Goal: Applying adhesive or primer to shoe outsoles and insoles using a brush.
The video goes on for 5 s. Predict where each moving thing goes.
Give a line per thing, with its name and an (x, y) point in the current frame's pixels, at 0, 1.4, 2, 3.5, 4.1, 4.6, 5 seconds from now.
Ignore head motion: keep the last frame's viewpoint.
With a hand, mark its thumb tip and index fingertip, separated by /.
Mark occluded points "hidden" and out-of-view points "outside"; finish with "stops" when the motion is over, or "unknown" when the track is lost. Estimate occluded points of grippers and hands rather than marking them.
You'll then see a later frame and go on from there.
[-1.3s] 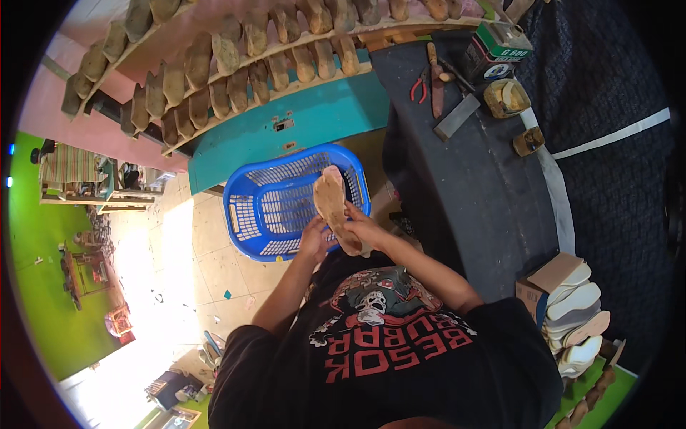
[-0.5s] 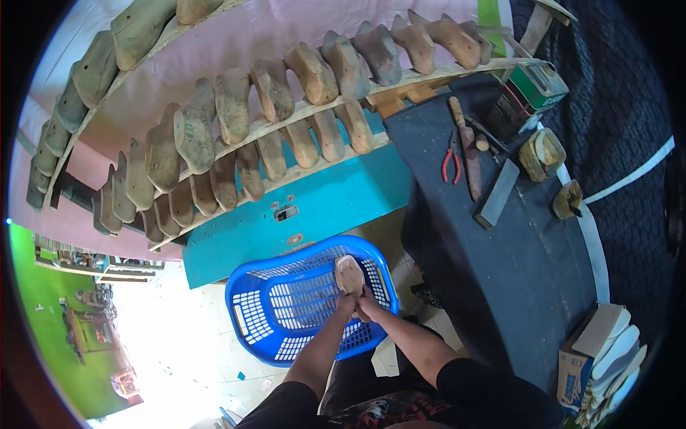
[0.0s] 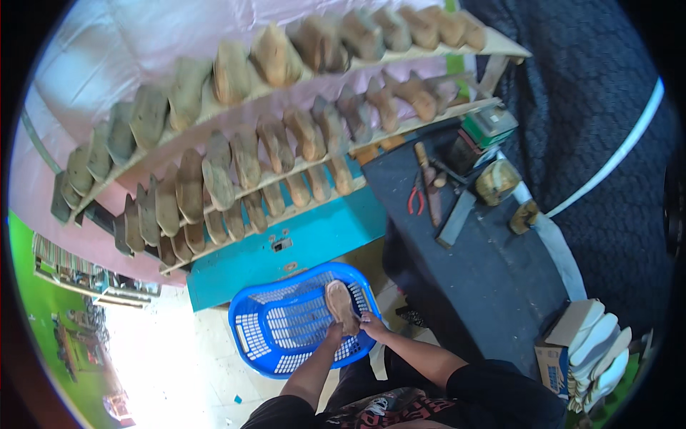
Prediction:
small bunch of brown insoles: (342, 306) (444, 358) hidden hidden hidden hidden hidden
stack of insoles: (608, 375) (608, 375) (605, 376) (606, 367) (613, 367) hidden (600, 320)
left hand: (346, 321)/(342, 319) (517, 345)/(522, 332) (594, 356)/(598, 344) (597, 391)/(623, 362) (598, 395)/(628, 364) unknown
right hand: (361, 323)/(363, 312) (529, 358)/(537, 347) (596, 399)/(603, 395) (600, 392)/(610, 390) unknown

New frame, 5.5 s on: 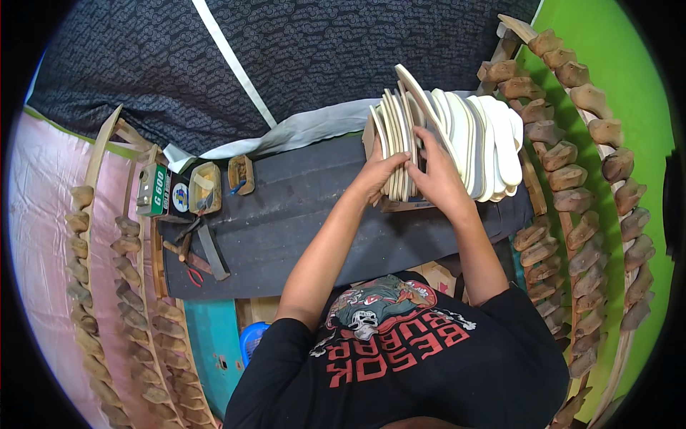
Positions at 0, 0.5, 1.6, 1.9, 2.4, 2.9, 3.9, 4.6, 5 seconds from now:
stack of insoles: (396, 142) (404, 141) (343, 171) (363, 198) (361, 199) (365, 204) (361, 191) stops
tan insole: (422, 107) (433, 106) (432, 122) stops
pink insole with red print: hidden hidden hidden hidden (360, 192) (367, 198) (355, 195) (305, 236) (282, 242)
left hand: (408, 159)/(391, 127) (424, 159)/(389, 128) (349, 178)/(340, 160) (361, 199)/(360, 191) (355, 204)/(357, 194) (360, 205)/(347, 179) (349, 196)/(338, 175) (290, 234)/(314, 226) (270, 242)/(294, 233)
right hand: (413, 166)/(421, 127) (434, 143)/(453, 114) (352, 193)/(360, 174) (363, 212)/(370, 200) (370, 223)/(376, 208) (378, 229)/(387, 220) (351, 231)/(373, 216) (335, 236)/(335, 216) (282, 218)/(276, 202)

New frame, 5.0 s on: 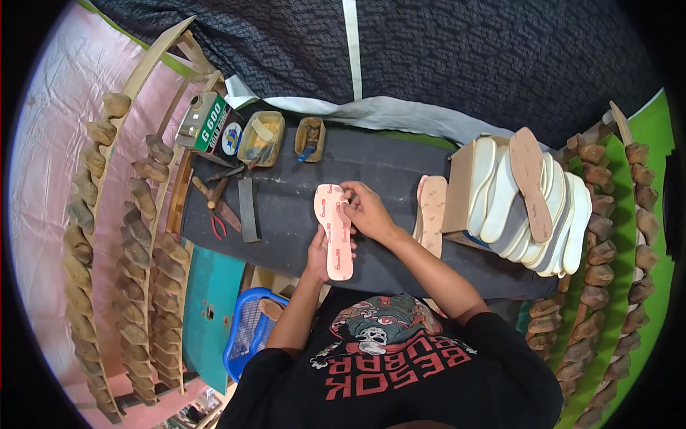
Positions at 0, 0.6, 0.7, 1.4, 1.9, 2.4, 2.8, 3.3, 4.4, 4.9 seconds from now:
pink insole with red print: (334, 231) (316, 212) (314, 212) (313, 208) (322, 208) (317, 209) (320, 214) (324, 216) (335, 215) (331, 217)
blue-handled glue brush: (307, 152) (308, 149) (314, 138) (336, 137) (326, 168) (317, 195) (322, 199) (333, 204) (331, 209) (326, 195)
left hand: (319, 224)/(347, 224) (303, 206)/(328, 210) (303, 206)/(326, 209) (301, 202)/(325, 203) (306, 201)/(337, 214) (301, 202)/(332, 212) (305, 206)/(337, 219) (309, 210)/(340, 224) (319, 204)/(351, 222) (317, 207)/(348, 226)
right hand: (346, 207)/(345, 187) (312, 155)/(313, 146) (317, 143)/(321, 139) (345, 131)/(345, 136) (334, 169)/(336, 164) (324, 197)/(328, 189) (331, 202)/(329, 193) (341, 211)/(341, 200) (338, 218)/(338, 202) (332, 201)/(333, 188)

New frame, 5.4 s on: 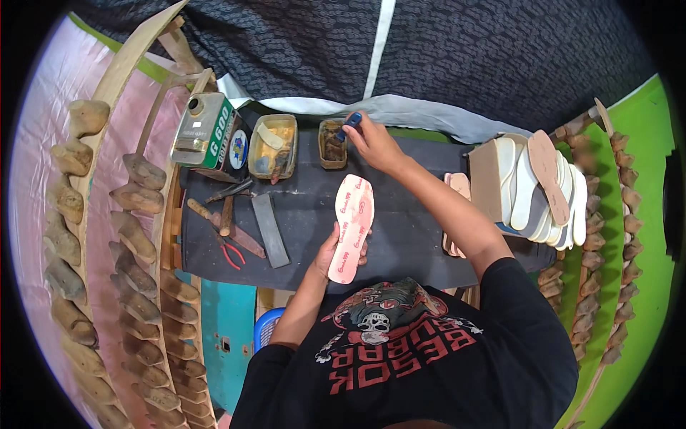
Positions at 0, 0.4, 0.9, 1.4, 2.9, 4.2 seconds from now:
pink insole with red print: (352, 228) (340, 223) (355, 212) (362, 217) (372, 229) (369, 218)
blue-handled glue brush: (348, 127) (350, 125) (371, 158) (387, 175) (392, 175) (396, 195)
left hand: (334, 221)/(368, 229) (323, 220)/(351, 215) (336, 208)/(366, 212) (342, 212)/(371, 221) (359, 222)/(375, 213) (354, 214)/(371, 205)
right hand: (349, 129)/(354, 122) (349, 128)/(354, 127) (374, 154)/(376, 146) (385, 181)/(387, 167) (387, 185)/(389, 170) (393, 200)/(395, 188)

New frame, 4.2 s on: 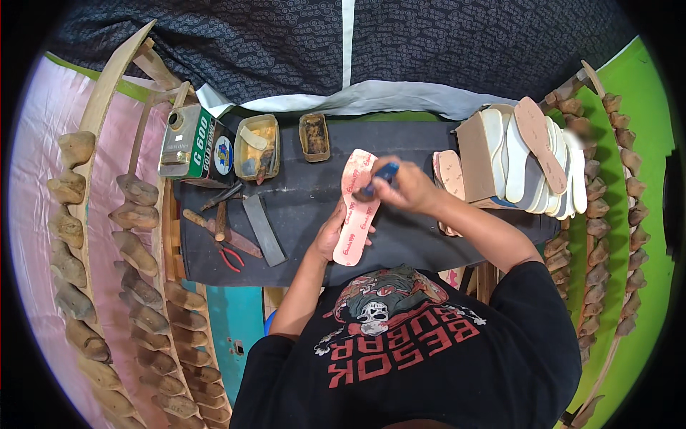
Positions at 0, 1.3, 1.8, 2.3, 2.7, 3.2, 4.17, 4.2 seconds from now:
pink insole with red print: (358, 207) (355, 209) (364, 222) (328, 225) (326, 210) (328, 193) (352, 200) (353, 200)
blue-handled glue brush: (378, 180) (362, 200) (350, 118) (322, 119) (328, 110) (343, 179) (376, 184) (376, 189)
left hand: (341, 205)/(359, 194) (339, 215)/(358, 201) (347, 226)/(364, 210) (315, 232)/(327, 212) (312, 215)/(326, 198) (309, 197)/(329, 184) (335, 204)/(361, 196) (336, 203)/(361, 194)
right hand: (376, 186)/(376, 173) (364, 207)/(360, 192) (347, 123)/(353, 114) (319, 122)/(328, 113) (325, 112)/(334, 109) (344, 180)/(343, 164) (374, 199)/(370, 182) (375, 204)/(370, 189)

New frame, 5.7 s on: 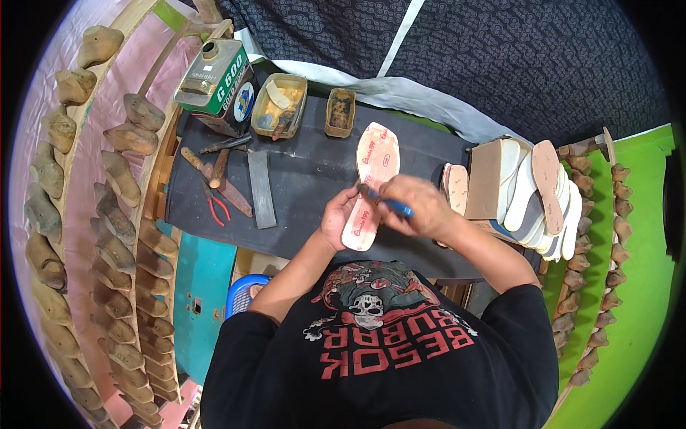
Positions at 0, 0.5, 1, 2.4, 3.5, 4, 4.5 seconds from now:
pink insole with red print: (371, 186) (376, 188) (379, 184) (360, 172) (319, 180) (309, 186) (309, 180)
blue-handled glue brush: (386, 202) (395, 179) (371, 236) (383, 211) (370, 102) (352, 97) (363, 93)
left hand: (354, 186)/(380, 185) (359, 188)/(383, 187) (361, 187)/(388, 187) (343, 168)/(371, 169) (305, 178)/(327, 172) (293, 187)/(314, 179) (293, 182)/(314, 172)
right hand: (382, 210)/(384, 195) (389, 189)/(394, 174) (369, 241)/(370, 229) (379, 219)/(384, 203) (367, 105)/(373, 98) (348, 100)/(358, 90) (357, 96)/(368, 92)

